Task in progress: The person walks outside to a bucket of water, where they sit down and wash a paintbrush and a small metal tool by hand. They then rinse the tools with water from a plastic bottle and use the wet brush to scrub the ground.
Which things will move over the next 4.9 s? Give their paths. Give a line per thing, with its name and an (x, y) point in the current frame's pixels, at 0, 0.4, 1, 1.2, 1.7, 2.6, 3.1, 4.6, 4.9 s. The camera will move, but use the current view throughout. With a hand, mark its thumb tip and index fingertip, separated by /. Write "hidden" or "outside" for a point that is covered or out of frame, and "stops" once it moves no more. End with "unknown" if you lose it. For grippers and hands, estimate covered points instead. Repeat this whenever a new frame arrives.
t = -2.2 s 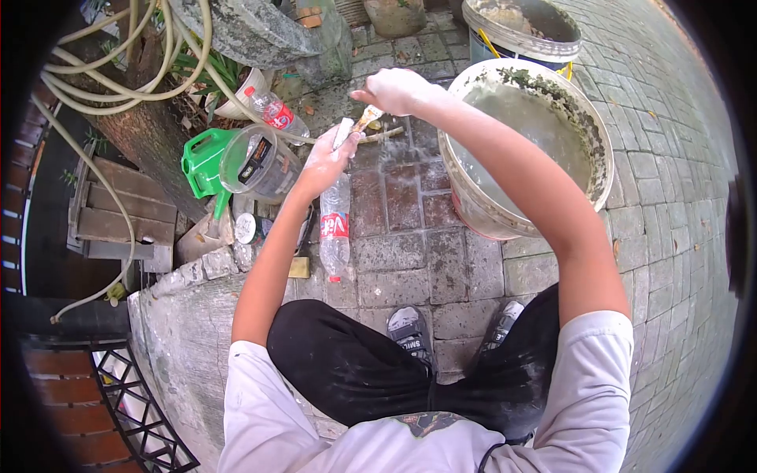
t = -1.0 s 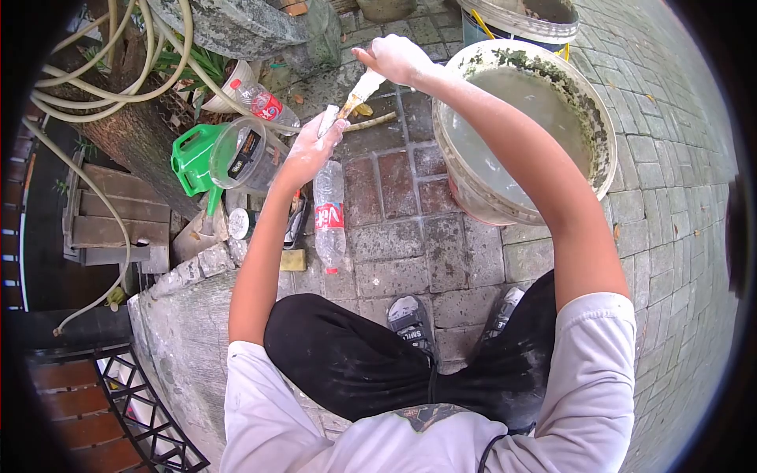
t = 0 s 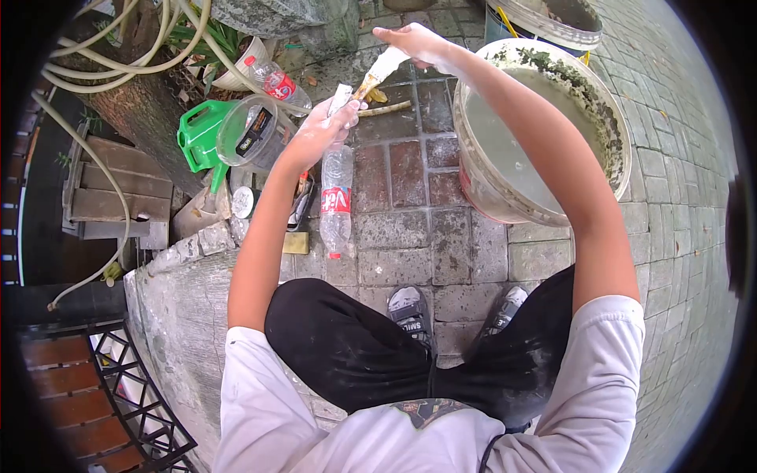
paintbrush with orange-tipped wooden handle: (368, 83) (361, 78) (360, 85) (363, 85) (370, 92) (369, 93) (372, 96) (386, 97) (374, 96)
small paint-covered metal tool: (339, 101) (332, 102) (336, 105) (336, 105) (342, 109) (344, 108) (345, 110) (356, 110) (347, 109)
left hand: (358, 104)/(361, 111) (350, 103)/(355, 106) (351, 108)/(355, 111) (353, 108)/(355, 112) (362, 113)/(362, 117) (360, 113)/(355, 122) (362, 116)/(363, 120) (374, 116)/(371, 122) (367, 115)/(366, 118)
right hand: (373, 31)/(390, 53) (402, 15)/(404, 47) (517, 74)/(519, 94) (500, 70)/(502, 98) (383, 58)/(400, 59) (507, 111)/(515, 110) (503, 95)/(512, 103) (415, 38)/(419, 49) (489, 30)/(493, 44)

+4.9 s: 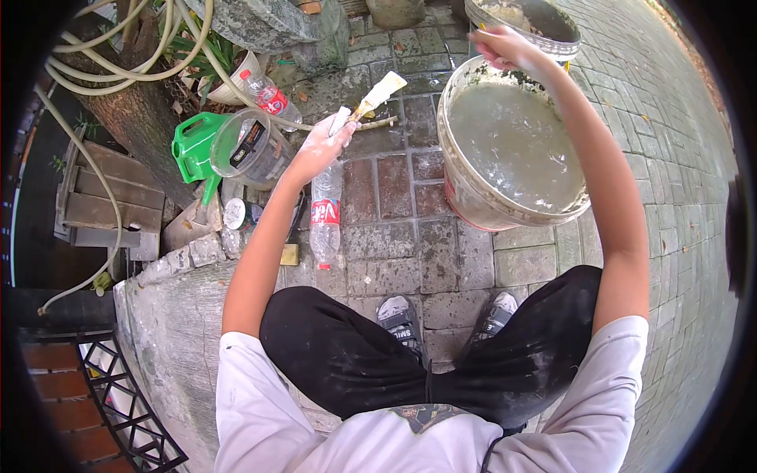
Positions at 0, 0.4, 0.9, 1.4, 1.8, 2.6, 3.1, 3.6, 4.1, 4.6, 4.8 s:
paintbrush with orange-tipped wooden handle: (363, 109) (372, 107) (369, 101) (360, 92) (346, 88) (341, 137) (387, 168) (393, 172) (395, 184) (395, 189) (400, 192)
small paint-covered metal tool: (338, 121) (347, 118) (345, 117) (335, 111) (323, 109) (327, 159) (302, 195) (430, 295) (432, 306) stops
left hand: (357, 126)/(355, 129) (365, 123)/(363, 127) (362, 119)/(361, 127) (351, 114)/(353, 121) (338, 110)/(339, 116) (340, 157)/(342, 160) (313, 198)/(312, 185) (397, 301)/(418, 275) (404, 312)/(425, 287) stops
right hand: (471, 45)/(474, 59) (494, 90)/(489, 107) (369, 60)/(394, 74) (360, 51)/(381, 69) (372, 65)/(376, 61) (334, 148)/(342, 163) (397, 179)/(403, 178) (403, 177)/(404, 176) (404, 179)/(405, 177) (408, 190)/(409, 191) (407, 183)/(408, 184)

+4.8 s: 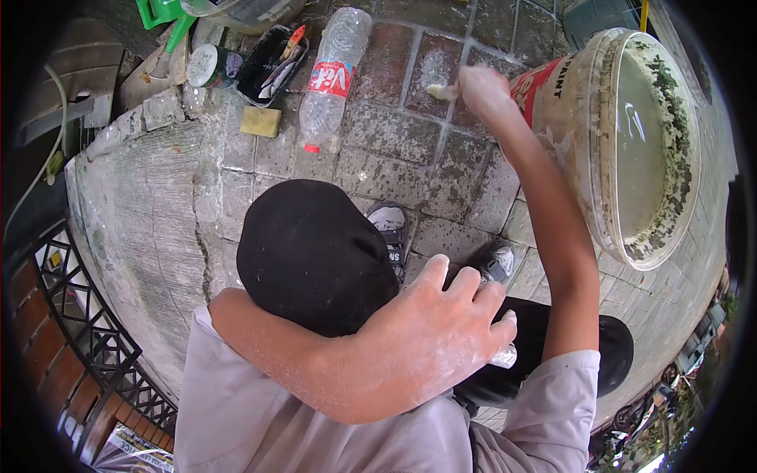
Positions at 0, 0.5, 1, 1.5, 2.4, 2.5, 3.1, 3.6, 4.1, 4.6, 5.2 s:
paintbrush with orange-tipped wooden handle: (452, 92) (448, 100) (438, 105) (438, 98) (462, 37) (451, 77) (450, 72) (451, 62) (461, 64) (449, 106) (453, 79)
small paint-covered metal tool: (503, 356) (505, 364) (497, 381) (491, 383) (493, 381) (492, 381) (498, 380) (497, 386) (495, 385) (495, 386) (514, 43)
left hand: (463, 344)/(497, 316) (465, 352)/(499, 323) (461, 367)/(491, 341) (454, 368)/(494, 339) (459, 364)/(508, 339) (457, 363)/(506, 338) (464, 365)/(509, 338) (459, 370)/(505, 347) (457, 371)/(502, 348) (459, 373)/(501, 351) (509, 80)/(500, 24)
right hand: (468, 86)/(467, 87) (466, 106)/(466, 107) (459, 107)/(456, 107) (454, 100)/(452, 100) (475, 54)/(472, 51) (468, 82)/(466, 82) (463, 89)/(460, 88) (468, 85)/(466, 84) (474, 86)/(474, 88) (465, 106)/(464, 103) (465, 89)/(462, 90)

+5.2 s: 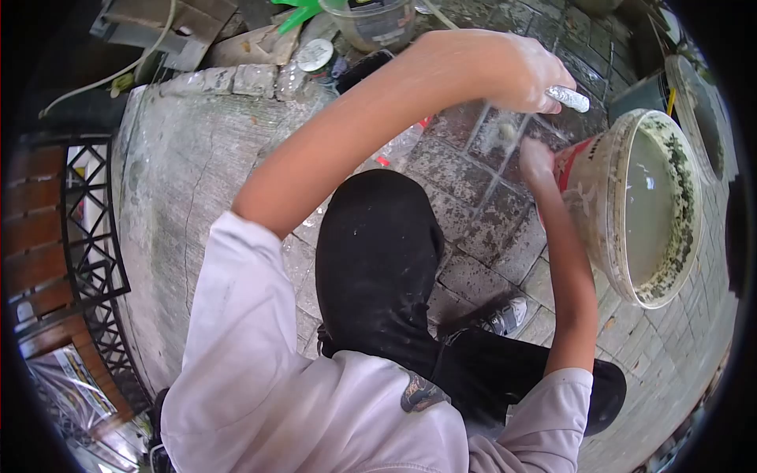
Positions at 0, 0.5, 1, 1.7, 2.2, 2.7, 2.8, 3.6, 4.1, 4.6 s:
paintbrush with orange-tipped wooden handle: (513, 137) (514, 141) (508, 112) (593, 69) (576, 70) (581, 91) (576, 92) (571, 101) (581, 101) (575, 94)
small paint-covered metal tool: (567, 98) (598, 111) (562, 56) (562, 31) (559, 39) (571, 66) (566, 64) (567, 76) (576, 77) (573, 65)
left hand: (561, 115)/(561, 88) (587, 124)/(592, 102) (575, 72)/(568, 66) (598, 48)/(586, 50) (590, 64)/(577, 62) (595, 97)/(582, 88) (592, 94)/(579, 85) (587, 101)/(577, 95) (598, 104)/(585, 97) (596, 93)/(583, 86)
right hand: (521, 148)/(518, 148) (520, 158)/(518, 158) (516, 128)/(517, 131) (602, 95)/(580, 84) (649, 193)/(646, 197) (635, 52)/(614, 47) (632, 53)/(615, 44) (674, 109)/(657, 104) (608, 93)/(605, 63) (606, 98)/(604, 73)

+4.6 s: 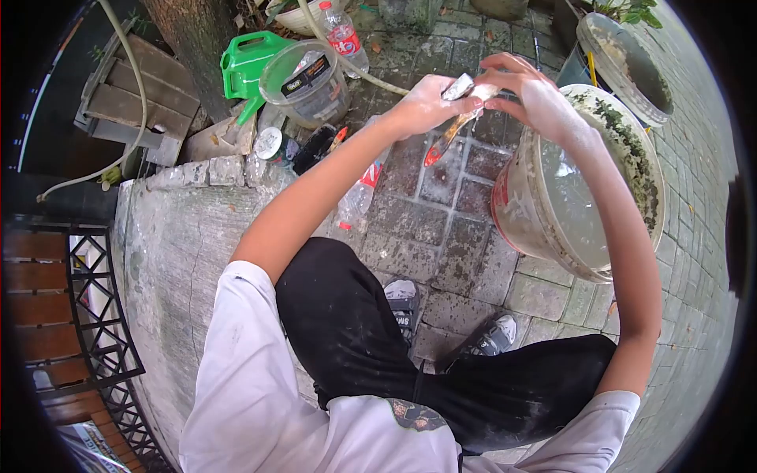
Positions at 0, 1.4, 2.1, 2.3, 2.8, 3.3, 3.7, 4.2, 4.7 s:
paintbrush with orange-tipped wooden handle: (465, 115) (384, 192) (386, 226) (385, 224) (384, 228) stops
small paint-covered metal tool: (457, 89) (375, 195) (372, 226) (377, 229) hidden hidden hidden hidden hidden
left hand: (482, 104)/(476, 103) (387, 203)/(380, 203) (381, 225)/(387, 219) (383, 227)/(389, 227) (383, 249)/(377, 242) (385, 252)/(376, 251) (385, 251)/(377, 253) (387, 248)/(379, 250) (390, 244)/(383, 238)
right hand: (493, 104)/(483, 82) (574, 161)/(578, 156) (413, 262)/(413, 238) (381, 247)/(384, 244) (404, 250)/(389, 229) (404, 240)/(395, 230) (413, 229)/(410, 221) (412, 227)/(407, 219) (396, 217)/(392, 220)

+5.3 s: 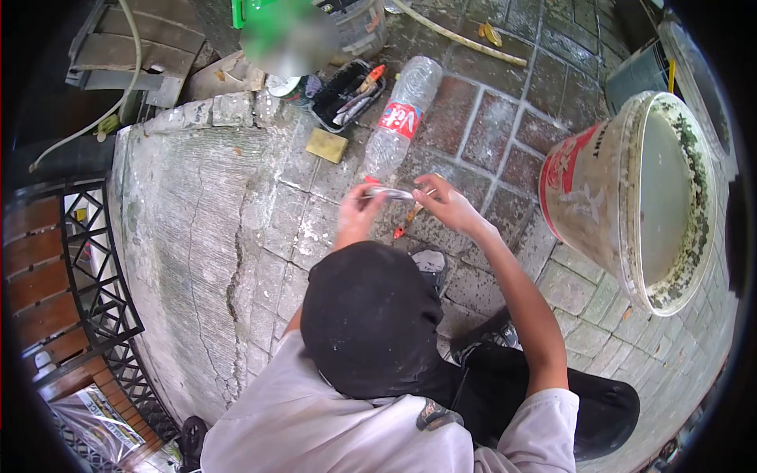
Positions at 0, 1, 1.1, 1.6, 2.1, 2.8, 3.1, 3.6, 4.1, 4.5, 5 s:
paintbrush with orange-tipped wooden handle: (415, 209) (415, 209) (415, 209) (425, 204) (429, 196) (429, 196) (428, 196) (435, 198) (483, 151) (491, 142) (495, 180)
small paint-covered metal tool: (388, 193) hidden hidden (355, 108) stops
left hand: (382, 195)/(379, 188) (352, 77)/(351, 64) (341, 94)/(337, 83) (416, 229)/(409, 214) (410, 210)/(408, 208) (412, 209)/(408, 207) (412, 210)/(409, 209) (415, 212)/(411, 207) (428, 211)/(428, 209) (433, 223)/(433, 221) (438, 223)/(438, 221)
right hand: (417, 195)/(420, 184) (446, 197)/(446, 190) (447, 196)/(447, 185) (430, 214)/(426, 191) (451, 202)/(449, 180) (429, 213)/(424, 190) (440, 197)/(443, 173) (447, 184)/(457, 164) (475, 164)/(481, 161) (492, 160)/(490, 149) (501, 186)/(498, 182)

